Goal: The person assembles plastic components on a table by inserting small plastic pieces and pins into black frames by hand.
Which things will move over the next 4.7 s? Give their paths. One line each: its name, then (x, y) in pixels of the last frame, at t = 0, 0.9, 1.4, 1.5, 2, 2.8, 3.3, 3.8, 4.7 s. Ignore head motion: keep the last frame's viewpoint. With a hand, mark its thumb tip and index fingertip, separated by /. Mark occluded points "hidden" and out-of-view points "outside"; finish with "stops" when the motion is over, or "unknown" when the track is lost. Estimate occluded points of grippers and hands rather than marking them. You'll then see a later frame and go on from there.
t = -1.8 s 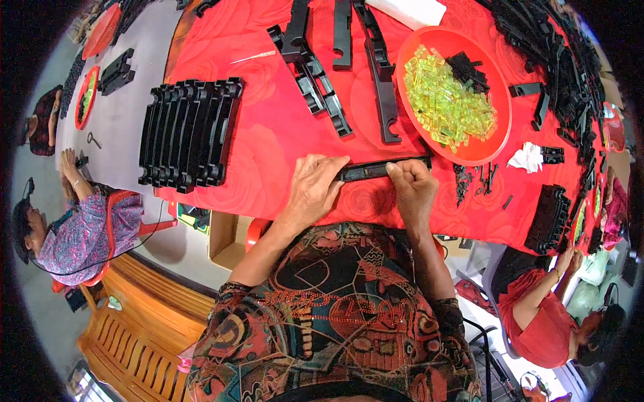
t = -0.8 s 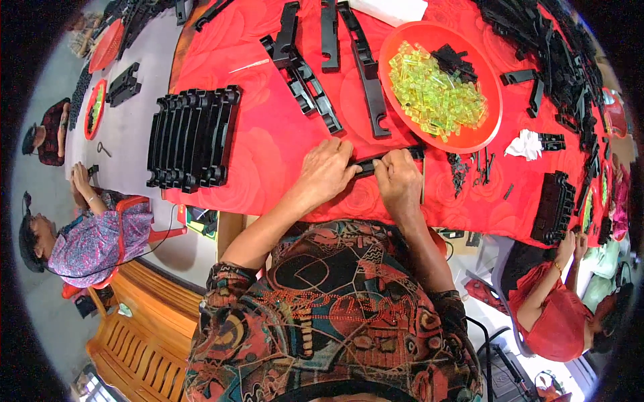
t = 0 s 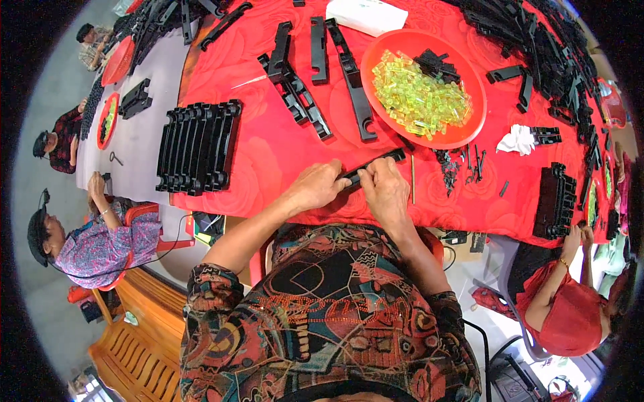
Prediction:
thin metal rod tool: (413, 179) (413, 179) (413, 179) (413, 179) (413, 179) (413, 179) (414, 172) (418, 174) (395, 171)
left hand: (347, 183)/(332, 176) (346, 186)/(331, 185) (350, 181)/(334, 178) (350, 186)/(333, 186) (343, 181)/(333, 165) (346, 185)/(334, 174) (356, 183)/(339, 174) (357, 183)/(350, 173) (363, 179)/(352, 174)
right hand: (362, 172)/(373, 172) (360, 173)/(369, 174) (365, 172)/(374, 175) (366, 174)/(374, 177) (365, 178)/(372, 180) (376, 189)/(373, 177) (411, 178)/(414, 176) (415, 173)/(423, 170) (403, 171)/(404, 156)

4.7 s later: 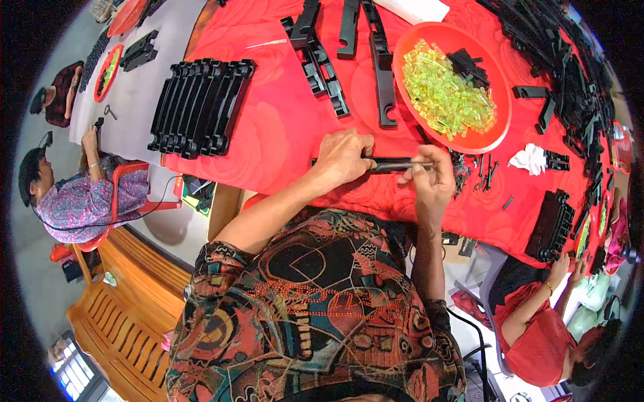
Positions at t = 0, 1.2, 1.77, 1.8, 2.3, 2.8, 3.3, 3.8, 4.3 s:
long black plastic frame: (370, 165) (369, 167) (367, 165) (369, 165) (367, 165) (282, 124) (230, 103) stops
thin metal rod tool: (411, 164) (405, 167) (404, 163) (407, 166) (441, 188) (433, 190) (429, 192) (430, 191) (441, 190)
left hand: (372, 165)/(361, 157) (370, 166)/(359, 157) (369, 167)/(357, 158) (369, 167)/(357, 158) (355, 176)/(359, 155) (278, 143)/(266, 121) (219, 122)/(203, 111) (277, 106)/(265, 99) (375, 34)/(351, 32)
right hand: (417, 165)/(421, 151) (411, 160)/(412, 161) (416, 154)/(414, 155) (418, 156)/(416, 156) (459, 170)/(451, 173) (449, 167)/(445, 171) (443, 167)/(443, 172) (439, 168)/(437, 171) (446, 171)/(449, 168)

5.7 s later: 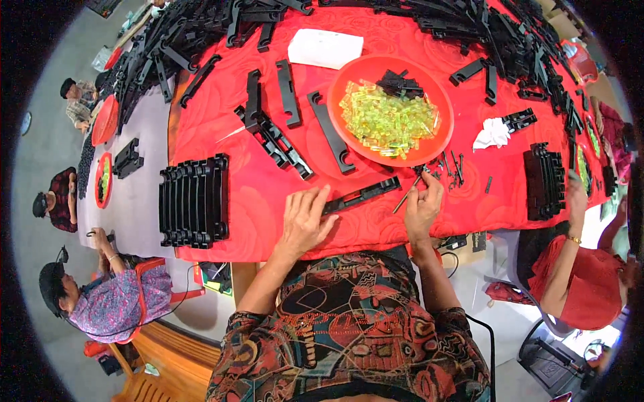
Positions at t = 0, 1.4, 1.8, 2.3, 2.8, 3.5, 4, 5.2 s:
thin metal rod tool: (408, 194) (391, 193) stops
small yellow-green vial: hidden hidden (407, 152) (362, 205) stops
left hand: (333, 214)/(329, 188) (332, 217)/(328, 201) (332, 217)/(330, 201) (339, 225)/(336, 208) (344, 221)/(350, 208) stops
right hand: (415, 190)/(425, 173) (404, 141)/(411, 138) (406, 157)/(412, 143) (369, 205)/(374, 201) (367, 208)/(369, 202) (372, 217)/(368, 200) (369, 223)/(365, 203) (410, 201)/(417, 207)

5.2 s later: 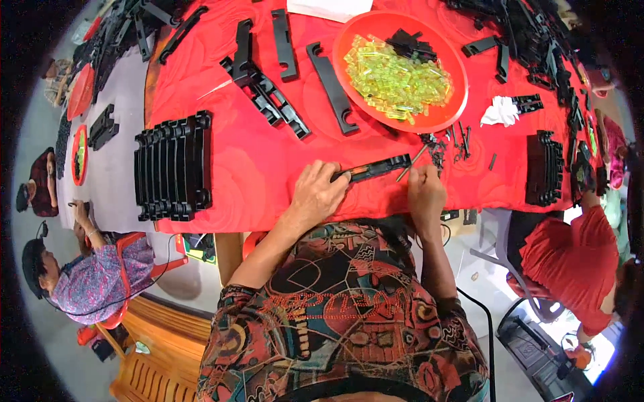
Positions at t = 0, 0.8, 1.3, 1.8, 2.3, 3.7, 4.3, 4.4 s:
thin metal rod tool: (412, 164) (388, 173) (366, 172) (363, 176) (392, 165) (424, 153) (414, 163) (414, 163)
left hand: (343, 187)/(347, 174) (345, 185)/(347, 175) (347, 186)/(348, 176) (349, 187)/(350, 178) (346, 186)/(351, 177) (356, 191)/(350, 162) (350, 183)/(347, 160) (350, 183)/(345, 161)
right hand: (413, 169)/(420, 176) (392, 170)/(394, 164) (365, 171)/(370, 165) (358, 176)/(363, 171) (395, 165)/(398, 160) (418, 152)/(425, 158) (435, 149)/(437, 152) (446, 135)/(449, 135)

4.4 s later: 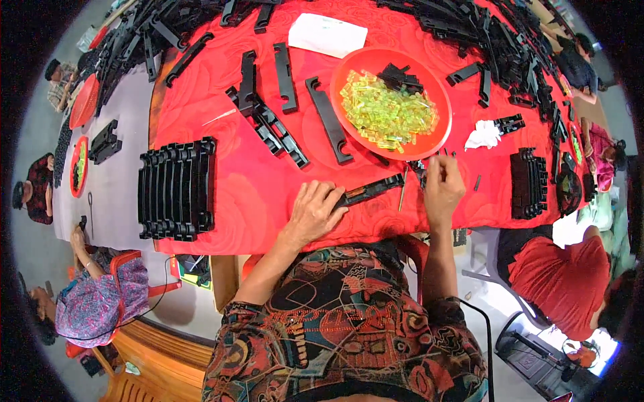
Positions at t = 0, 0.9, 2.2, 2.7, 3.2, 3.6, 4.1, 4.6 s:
small black plastic cover: hidden hidden hidden hidden (436, 92) (409, 135) (356, 199) (360, 222)
left hand: (344, 210)/(340, 189) (346, 207)/(340, 187) (344, 205)/(338, 188) (346, 205)/(338, 188) (346, 206)/(339, 189) (347, 209)/(338, 186) (348, 207)/(348, 210) (350, 224)/(351, 236)
right hand: (432, 161)/(434, 161) (419, 82)/(420, 80) (477, 104)/(481, 106) (429, 87)/(431, 86) (438, 76)/(442, 80) (419, 123)/(417, 127) (362, 188)/(368, 189) (366, 222)/(364, 206)

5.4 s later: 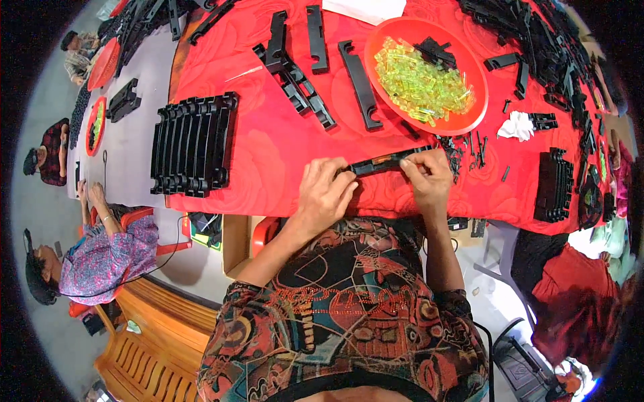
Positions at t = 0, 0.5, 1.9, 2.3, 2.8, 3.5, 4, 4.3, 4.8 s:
thin metal rod tool: (441, 157) (441, 157) (441, 157) (441, 157) (441, 157) (441, 157) (440, 164) (439, 167) (439, 173)
small black plastic cover: (394, 164) (376, 166) (377, 164) (377, 166) (380, 165) (381, 163) (385, 160) stops
left hand: (351, 184)/(351, 174) (356, 177)/(362, 166) (355, 173)/(375, 162) (357, 177)/(375, 164) (356, 177)/(373, 162) (360, 175)/(374, 161) (361, 174)/(376, 160) (362, 174)/(378, 159) (365, 173)/(382, 157)
right hand: (406, 161)/(410, 161) (388, 158)/(398, 162) (387, 157)/(398, 162) (386, 160)/(396, 163) (390, 159)/(397, 161) (395, 157)/(398, 157) (412, 155)/(413, 153) (398, 169)/(398, 157) (438, 159)/(435, 152)

